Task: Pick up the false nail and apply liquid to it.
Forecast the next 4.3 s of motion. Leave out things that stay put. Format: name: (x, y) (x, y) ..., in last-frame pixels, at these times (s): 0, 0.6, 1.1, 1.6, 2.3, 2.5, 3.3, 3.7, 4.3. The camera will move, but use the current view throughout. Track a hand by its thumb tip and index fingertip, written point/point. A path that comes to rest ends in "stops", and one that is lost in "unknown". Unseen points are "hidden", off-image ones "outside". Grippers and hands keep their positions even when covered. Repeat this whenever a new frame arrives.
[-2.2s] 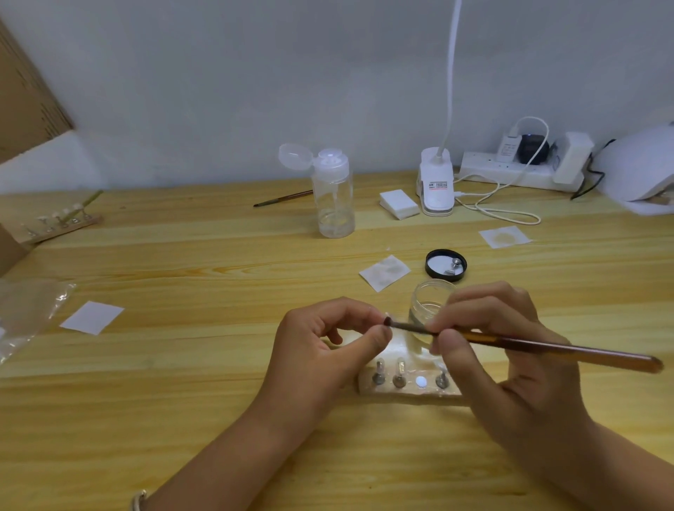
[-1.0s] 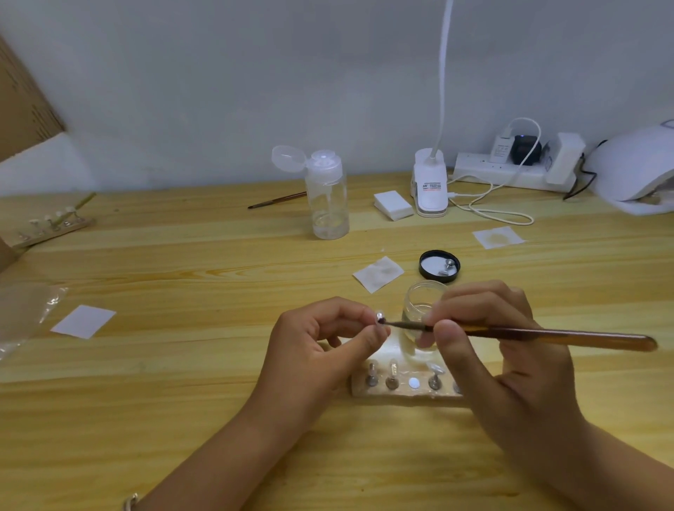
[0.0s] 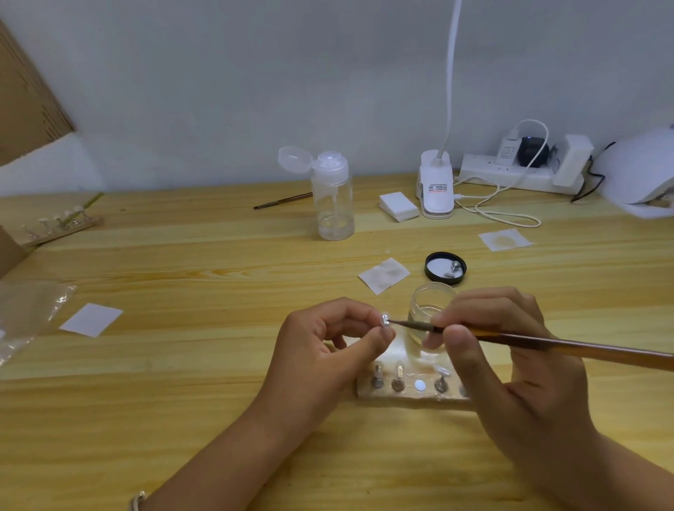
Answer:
brown-handled nail brush: (532, 342) (525, 339) (529, 340) (510, 344) (525, 339) (517, 332) (528, 336) (531, 330) (526, 340)
right hand: (453, 323)/(435, 328) (452, 319)/(432, 320) (453, 327)/(439, 335) (441, 330)/(426, 337) (450, 328)/(434, 342) (446, 322)/(430, 324) (447, 327)/(436, 333) (460, 319)/(443, 319) (451, 329)/(434, 332)

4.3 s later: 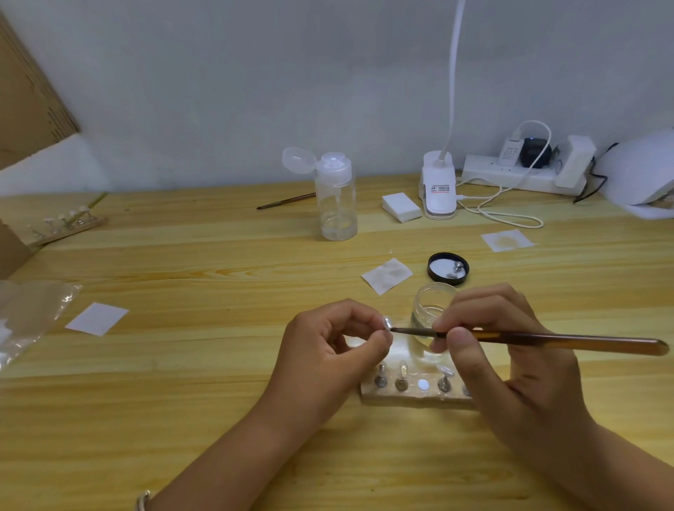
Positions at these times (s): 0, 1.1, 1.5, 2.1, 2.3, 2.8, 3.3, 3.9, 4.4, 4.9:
brown-handled nail brush: (530, 339) (519, 336) (506, 337) (514, 332) (526, 326) (514, 315) (512, 318) (519, 307) (513, 322) (520, 321)
right hand: (455, 328)/(438, 331) (448, 320)/(430, 327) (440, 323)/(427, 333) (447, 321)/(431, 323) (458, 321)/(444, 327) (456, 312)/(437, 312) (451, 315)/(435, 330) (466, 303)/(444, 308) (454, 319)/(435, 323) (459, 318)/(442, 322)

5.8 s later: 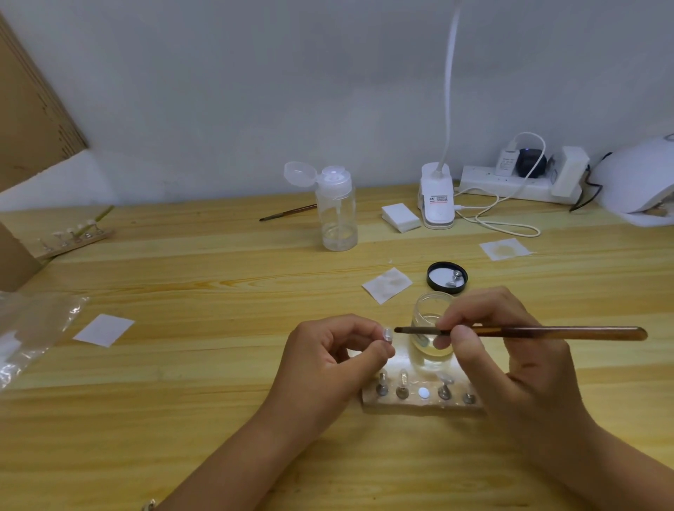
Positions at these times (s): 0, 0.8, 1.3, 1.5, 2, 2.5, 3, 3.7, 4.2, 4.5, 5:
brown-handled nail brush: (520, 332) (530, 339) (519, 348) (526, 342) (515, 356) (517, 365) (528, 353) (518, 353) (516, 359) (528, 380) (531, 382)
right hand: (457, 326)/(441, 328) (459, 330)/(444, 334) (450, 337)/(436, 339) (455, 331)/(439, 332) (448, 339)/(430, 342) (445, 349)/(429, 353) (455, 337)/(439, 341) (450, 339)/(432, 335) (449, 340)/(429, 336) (453, 361)/(432, 357) (457, 364)/(437, 363)

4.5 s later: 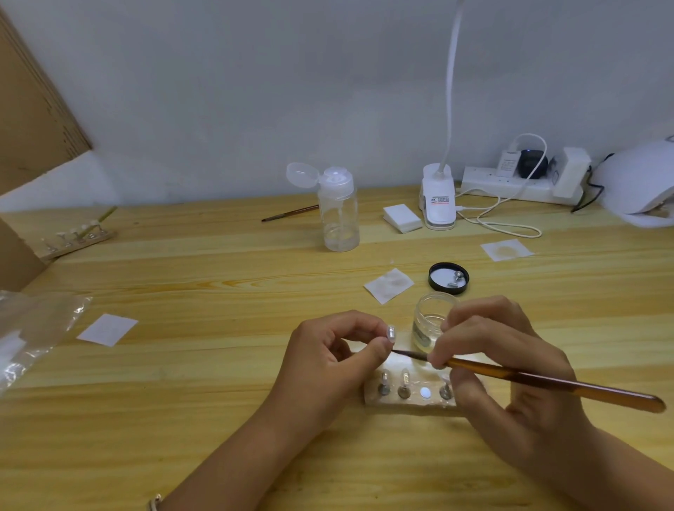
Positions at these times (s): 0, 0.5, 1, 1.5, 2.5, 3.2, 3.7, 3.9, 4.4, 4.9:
brown-handled nail brush: (529, 379) (532, 382) (518, 374) (507, 372) (526, 397) (515, 404) (512, 386) (509, 394) (515, 394) (518, 389)
right hand: (455, 361)/(434, 357) (458, 364)/(438, 363) (452, 354)/(432, 353) (445, 349)/(425, 344) (451, 371)/(433, 368) (443, 368)/(428, 365) (444, 354)/(428, 350) (441, 367)/(426, 363) (443, 365)/(426, 362) (446, 359)/(430, 354)

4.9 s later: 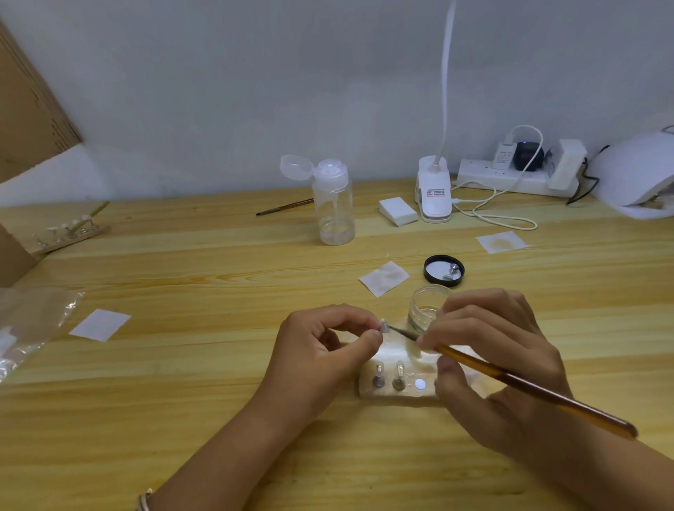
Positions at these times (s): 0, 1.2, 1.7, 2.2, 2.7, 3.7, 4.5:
brown-handled nail brush: (512, 379) (511, 386) (512, 383) (547, 311) (539, 313) (510, 288) (495, 286)
glossy false nail on metal stand: (383, 327) (383, 325) (383, 323) (431, 371) (426, 376) (393, 382) (393, 382)
pale false nail on metal stand: (441, 381) (441, 381) (441, 381) (441, 381) (441, 381) (413, 377) (403, 355)
nail holder block with mounted tips: (420, 387) (420, 387) (420, 387) (420, 387) (428, 389) (398, 388) (395, 390)
left hand: (380, 334)/(387, 331) (382, 328)/(383, 325) (384, 328)/(386, 325) (431, 380)/(430, 376) (429, 385)/(430, 366) (424, 387)/(419, 378) (417, 357)/(408, 350)
right hand: (441, 350)/(425, 346) (438, 355)/(420, 350) (437, 354)/(419, 348) (483, 295)/(464, 290) (474, 299)/(458, 296) (463, 290)/(455, 298) (452, 293)/(451, 308)

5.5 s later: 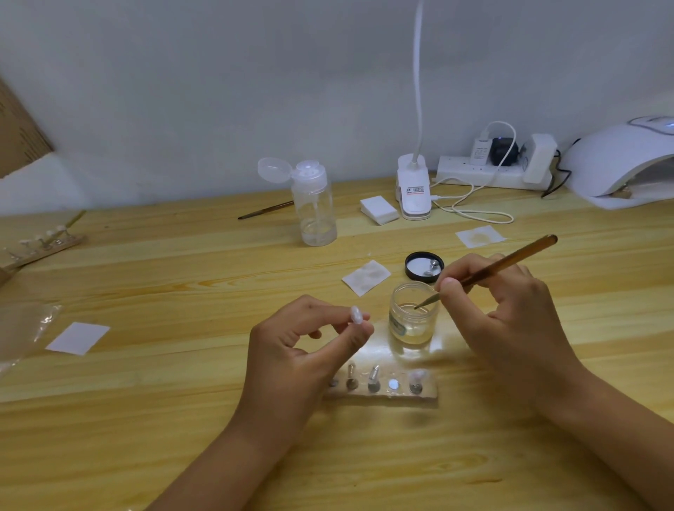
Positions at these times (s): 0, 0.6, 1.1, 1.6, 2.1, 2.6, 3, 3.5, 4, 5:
brown-handled nail brush: (487, 272) (519, 270) (534, 267) (496, 325) (484, 334) (485, 335) (489, 337) (489, 338) (490, 338) (483, 333)
left hand: (370, 327)/(368, 321) (364, 321)/(370, 316) (359, 317)/(364, 312) (364, 322)/(370, 315) (364, 325)/(371, 318) (362, 326)/(370, 315) (360, 322)/(371, 311) (365, 328)/(374, 322) (361, 326)/(372, 320) (363, 322)/(370, 314)
right hand: (444, 283)/(437, 293) (467, 276)/(454, 288) (478, 278)/(466, 290) (428, 307)/(412, 307) (417, 317)/(403, 315) (418, 318)/(403, 319) (420, 320)/(404, 326) (420, 318)/(406, 314) (421, 323)/(403, 326) (419, 311)/(403, 311)

